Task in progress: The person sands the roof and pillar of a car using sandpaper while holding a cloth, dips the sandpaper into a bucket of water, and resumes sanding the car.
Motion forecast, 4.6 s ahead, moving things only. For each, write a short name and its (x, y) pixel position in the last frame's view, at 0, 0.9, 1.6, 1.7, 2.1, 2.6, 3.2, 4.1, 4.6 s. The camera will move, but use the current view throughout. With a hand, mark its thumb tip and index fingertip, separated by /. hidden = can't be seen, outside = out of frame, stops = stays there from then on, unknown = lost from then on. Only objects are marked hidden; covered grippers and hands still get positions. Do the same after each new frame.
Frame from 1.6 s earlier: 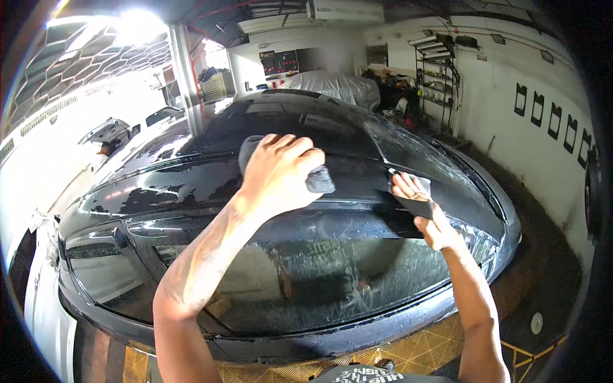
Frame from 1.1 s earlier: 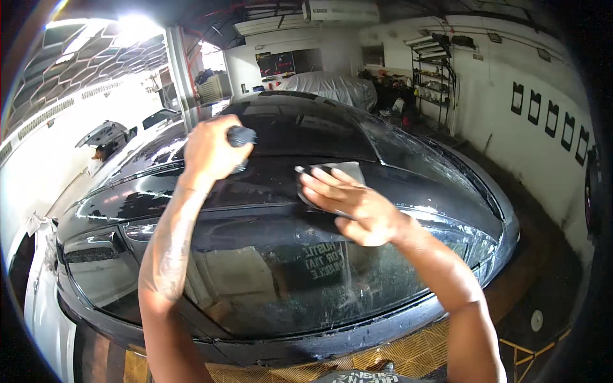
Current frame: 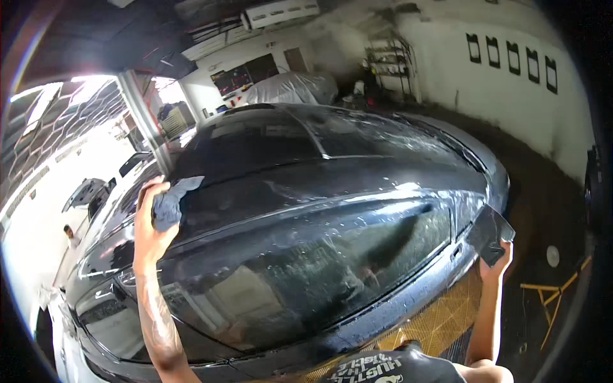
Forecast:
dark gray cloth: (170, 204) (468, 188) (329, 354) outside outside outside outside outside outside
dark gray sandpaper sheet: (489, 235) (492, 314) hidden hidden hidden outside outside outside outside
left hand: (180, 219)/(169, 185) (477, 202)/(480, 193) (341, 361)/(304, 357) outside outside outside outside outside outside/(110, 376)
right hand: (503, 238)/(498, 226) (494, 313)/(487, 314) (383, 290)/(380, 298) (370, 300)/(369, 306) (346, 338)/(349, 338) outside outside outside (218, 379)/(214, 379)

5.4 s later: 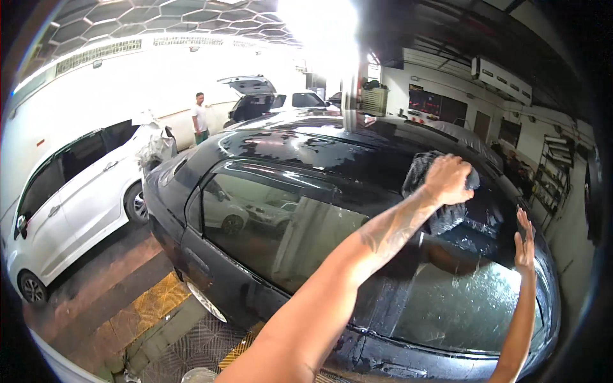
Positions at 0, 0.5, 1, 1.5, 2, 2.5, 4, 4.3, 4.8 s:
dark gray cloth: (436, 190) (333, 156) (276, 147) (261, 147) (251, 150) (251, 150) (255, 147) (240, 143) (311, 158)
dark gray sandpaper sheet: (522, 235) (389, 168) (336, 150) (298, 153) (320, 155) (304, 149) (434, 171) (452, 188) (484, 205)
left hand: (470, 190)/(466, 168) (346, 135)/(336, 124) (279, 129)/(273, 117) (264, 126)/(260, 118) (256, 129)/(252, 119) (257, 129)/(252, 117) (264, 128)/(263, 118) (247, 127)/(251, 120) (321, 142)/(319, 119)
right hand: (517, 232)/(520, 211) (385, 194)/(370, 165) (336, 175)/(319, 152) (307, 178)/(286, 162) (326, 178)/(302, 161) (309, 175)/(289, 153) (428, 177)/(428, 162) (426, 184)/(429, 168) (465, 192)/(473, 189)

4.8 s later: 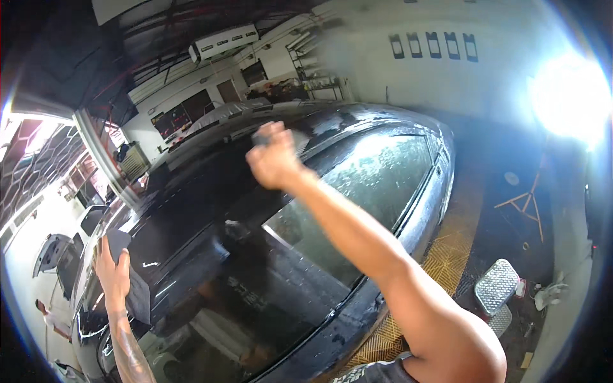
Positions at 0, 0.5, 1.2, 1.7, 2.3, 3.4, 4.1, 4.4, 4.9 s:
dark gray cloth: (131, 275) (212, 201) (263, 161) (318, 132) (316, 119) (307, 118) (312, 116) (314, 116) (317, 115)
dark gray sandpaper sheet: (282, 143) (309, 129) (348, 118) (398, 120) (421, 127) (428, 132) (432, 138) stops
left hand: (121, 254)/(102, 237) (212, 181)/(196, 154) (265, 147)/(255, 121) (322, 127)/(308, 108) (318, 121)/(307, 106) (311, 124)/(300, 107) (315, 119)/(301, 103) (318, 118)/(304, 103) (322, 119)/(307, 104)
right hand: (256, 154)/(261, 143) (299, 139)/(296, 131) (339, 120)/(338, 111) (394, 120)/(390, 114) (418, 124)/(415, 121) (425, 133)/(425, 131) (424, 138)/(425, 138) (430, 138)/(429, 138) (430, 140)/(427, 140)

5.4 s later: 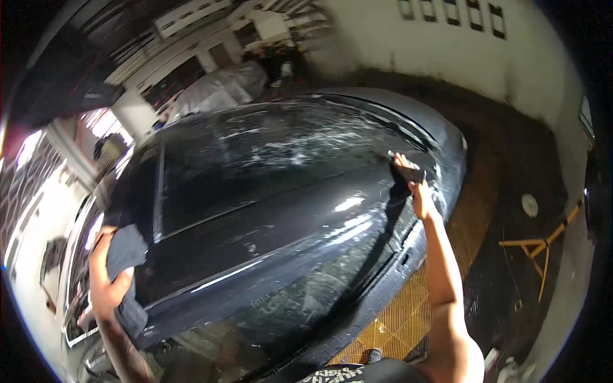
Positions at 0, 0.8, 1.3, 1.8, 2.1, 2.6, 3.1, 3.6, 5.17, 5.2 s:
dark gray cloth: (128, 271) (135, 274) (138, 273) (177, 274) (307, 225) (126, 240) (101, 254) (97, 256) (101, 260) (101, 260)
dark gray sandpaper sheet: (408, 171) (389, 184) (343, 195) (332, 201) (405, 187) (396, 178) (297, 201) (292, 207) (214, 228) (236, 219)
left hand: (127, 269)/(114, 231) (135, 265)/(126, 231) (134, 255)/(123, 227) (204, 262)/(179, 221) (329, 195)/(322, 175) (127, 212)/(119, 200) (99, 227)/(91, 220) (96, 228)/(87, 217) (101, 228)/(94, 223) (99, 229)/(92, 223)
right hand: (412, 184)/(397, 163) (380, 202)/(358, 176) (342, 219)/(328, 194) (334, 224)/(323, 189) (390, 195)/(394, 176) (371, 181)/(373, 161) (296, 217)/(288, 191) (286, 230)/(279, 200) (224, 262)/(197, 242) (251, 248)/(225, 227)

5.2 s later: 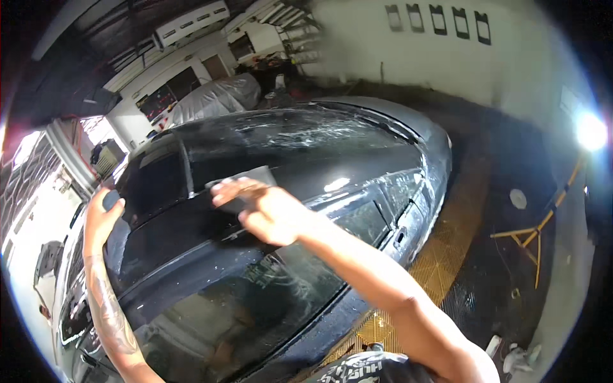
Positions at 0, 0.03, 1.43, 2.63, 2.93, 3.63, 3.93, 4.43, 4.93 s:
dark gray cloth: (116, 234) (115, 233) (128, 232) (127, 231) (128, 231) (121, 231) (112, 235) (116, 229) (118, 236)
dark gray sandpaper sheet: (242, 189) (262, 183) (244, 194) (173, 214) (324, 167) (367, 163) (345, 169) (401, 157) (283, 181)
left hand: (120, 201)/(112, 196) (118, 201)/(110, 196) (130, 198)/(120, 193) (130, 196)/(119, 194) (133, 197)/(121, 195) (121, 199)/(110, 188) (115, 206)/(103, 194) (118, 203)/(104, 191) (126, 201)/(116, 195)
right hand: (250, 220)/(225, 202) (274, 208)/(251, 190) (299, 217)/(265, 196) (229, 233)/(196, 217) (341, 182)/(319, 165) (353, 182)/(343, 173) (336, 187)/(326, 170) (363, 173)/(355, 153) (287, 208)/(270, 191)

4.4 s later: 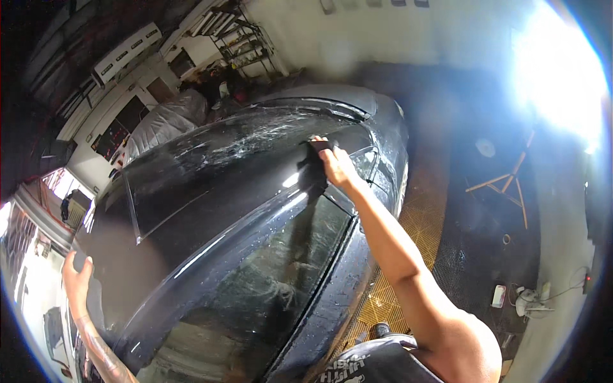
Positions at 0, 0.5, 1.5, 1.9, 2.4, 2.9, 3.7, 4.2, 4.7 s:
dark gray cloth: (91, 287) (93, 294) (108, 266) outside outside outside hidden hidden hidden
dark gray sandpaper sheet: (323, 149) (188, 218) (325, 216) outside outside outside outside stops
left hand: (85, 262)/(71, 254) (89, 259)/(80, 256) (99, 252)/(82, 241) outside outside outside outside outside outside
right hand: (296, 172)/(284, 154) (223, 231)/(204, 218) (329, 186)/(317, 178) (295, 361)/(294, 349) outside outside outside outside outside

